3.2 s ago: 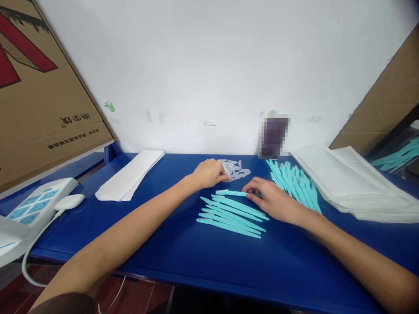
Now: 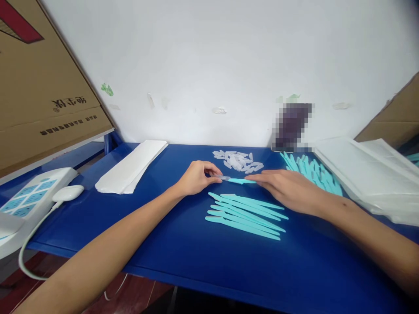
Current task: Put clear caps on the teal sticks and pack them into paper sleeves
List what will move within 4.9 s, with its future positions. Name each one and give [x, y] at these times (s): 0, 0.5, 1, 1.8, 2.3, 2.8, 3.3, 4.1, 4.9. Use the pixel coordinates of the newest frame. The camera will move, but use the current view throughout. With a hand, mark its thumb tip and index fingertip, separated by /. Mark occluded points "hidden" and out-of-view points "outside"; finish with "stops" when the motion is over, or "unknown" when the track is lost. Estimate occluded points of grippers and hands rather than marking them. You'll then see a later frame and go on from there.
pair of teal sticks: hidden hidden hidden hidden [247, 203] [247, 203] [247, 203] [272, 153] [268, 158]
clear cap: hidden hidden hidden hidden hidden hidden hidden [227, 158] [218, 172]
left hand: [224, 181]/[223, 177] [224, 180]/[227, 179] [225, 182]/[225, 178] [230, 182]/[233, 182] [225, 170]/[228, 172] [222, 172]/[226, 174] [221, 171]/[225, 172] [225, 165]/[230, 162] [217, 173]/[221, 171]
right hand: [262, 182]/[244, 179] [264, 184]/[245, 179] [268, 185]/[247, 179] [252, 185]/[240, 180] [256, 185]/[253, 186] [253, 206]/[255, 204] [260, 209]/[267, 212] [279, 165]/[277, 167] [276, 168]/[274, 176]

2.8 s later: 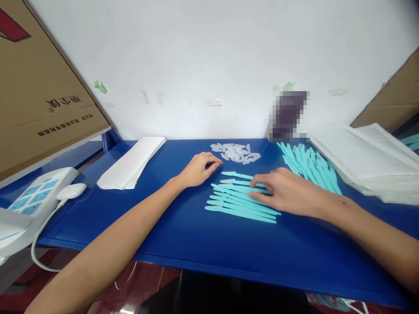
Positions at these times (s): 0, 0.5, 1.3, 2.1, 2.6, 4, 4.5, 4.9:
pair of teal sticks: [242, 190] [244, 191] [266, 141] [263, 146] [259, 151] [253, 164] [251, 167] [250, 166]
clear cap: hidden hidden [224, 150] [215, 164] [213, 167] [218, 165] [219, 167] [224, 164]
left hand: [219, 164]/[223, 166] [218, 162]/[223, 164] [222, 157]/[227, 154] [215, 165]/[219, 163] [213, 156]/[212, 154] [217, 167]/[213, 168] [217, 169]/[219, 169] [221, 167]/[224, 165]
right hand: [250, 193]/[252, 193] [256, 196]/[263, 199] [273, 153]/[271, 155] [271, 156]/[269, 164] [267, 158]/[260, 163] [259, 167]/[256, 170] [259, 170]/[250, 167] [258, 169]/[248, 166]

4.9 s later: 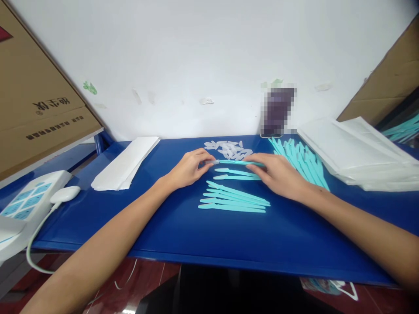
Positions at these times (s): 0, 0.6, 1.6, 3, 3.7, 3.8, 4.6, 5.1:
pair of teal sticks: [240, 162] [241, 165] [238, 173] stops
pair of teal sticks: [237, 193] [237, 193] [237, 193] [236, 187] [248, 148] [249, 144] [259, 138] [249, 146]
clear cap: [216, 161] [226, 164] [223, 172] hidden hidden hidden hidden hidden
pair of clear caps: hidden hidden hidden hidden [221, 151] [222, 151] [209, 165] [200, 168]
left hand: [213, 164]/[217, 162] [224, 167]/[229, 164] [224, 177]/[224, 174] [209, 160]/[217, 154] [218, 158]/[227, 153] [221, 157]/[229, 154] [204, 166]/[208, 167] [198, 168]/[199, 161]
right hand: [249, 165]/[240, 162] [247, 168]/[240, 164] [240, 175]/[239, 173] [244, 188]/[248, 191] [254, 155]/[251, 160] [254, 152]/[252, 162] [264, 147]/[255, 143] [256, 154]/[246, 151]

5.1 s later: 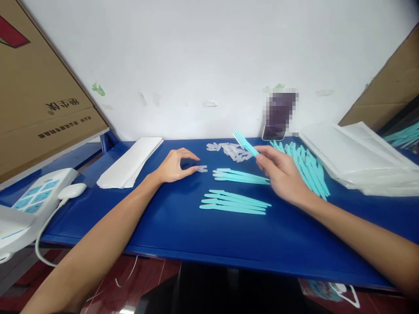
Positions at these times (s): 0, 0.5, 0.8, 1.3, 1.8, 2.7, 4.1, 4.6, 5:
pair of teal sticks: [251, 148] [245, 153] [247, 152] [239, 163] [237, 168] [235, 172] [234, 182] stops
pair of teal sticks: [237, 199] [237, 199] [237, 199] [237, 199] [237, 199] [237, 199] [233, 201] [236, 202] [244, 171]
pair of clear caps: [202, 168] [202, 167] [203, 167] [206, 164] [217, 165] [226, 170] [214, 182] stops
left hand: [200, 169]/[201, 162] [203, 171]/[205, 168] [205, 171]/[206, 166] [209, 167]/[208, 165] [216, 168]/[217, 165] [227, 173]/[230, 172] [205, 150]/[207, 155] [209, 154]/[213, 150] [209, 154]/[211, 149]
right hand: [257, 156]/[247, 154] [253, 158]/[242, 148] [253, 159]/[242, 148] [247, 170]/[234, 161] [246, 173]/[232, 165] [242, 179]/[230, 170] [238, 202]/[244, 205] [245, 207]/[249, 208] [247, 174]/[251, 176]

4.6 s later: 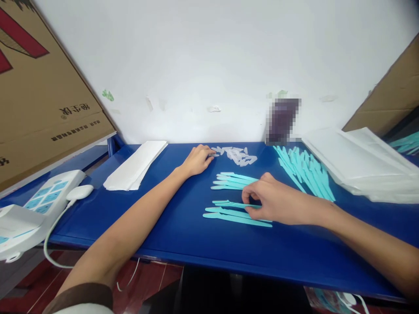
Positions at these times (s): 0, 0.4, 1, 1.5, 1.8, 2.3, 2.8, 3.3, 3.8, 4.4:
pair of teal sticks: [240, 205] [248, 174] [249, 161] [260, 155] [254, 156] [251, 162] [246, 166] [245, 169] stops
pair of clear caps: [215, 152] [214, 152] [207, 163] [204, 164] [203, 164] [204, 162] stops
left hand: [213, 157]/[217, 154] [213, 157]/[214, 152] [202, 165]/[209, 164] [200, 171]/[201, 172] [191, 175]/[197, 173] [205, 158]/[203, 157] [207, 164]/[206, 164] stops
right hand: [250, 210]/[253, 212] [251, 178]/[255, 180] [254, 169]/[255, 168] [263, 163]/[265, 161] [260, 165]/[260, 163] [255, 169]/[254, 167] [252, 173]/[250, 171] stops

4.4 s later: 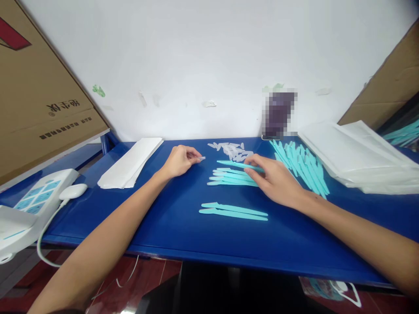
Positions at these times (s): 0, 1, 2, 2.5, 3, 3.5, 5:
pair of teal sticks: [240, 165] [243, 162] [247, 169] [242, 178] [230, 191] stops
pair of teal sticks: [234, 212] [234, 212] [234, 212] [234, 212] [234, 212] [230, 214] [239, 182]
pair of clear caps: [202, 158] [219, 154] [229, 165] [225, 176] [217, 190] stops
left hand: [203, 161]/[202, 159] [218, 159]/[217, 154] [225, 167]/[230, 168] [230, 179]/[231, 173] [203, 153]/[206, 153] [202, 157]/[205, 153] [207, 151]/[215, 150]
right hand: [247, 169]/[245, 169] [248, 166]/[245, 164] [245, 170]/[241, 173] [241, 179]/[241, 181] [232, 199]/[239, 196] [235, 219]/[238, 214] [239, 187]/[241, 189]

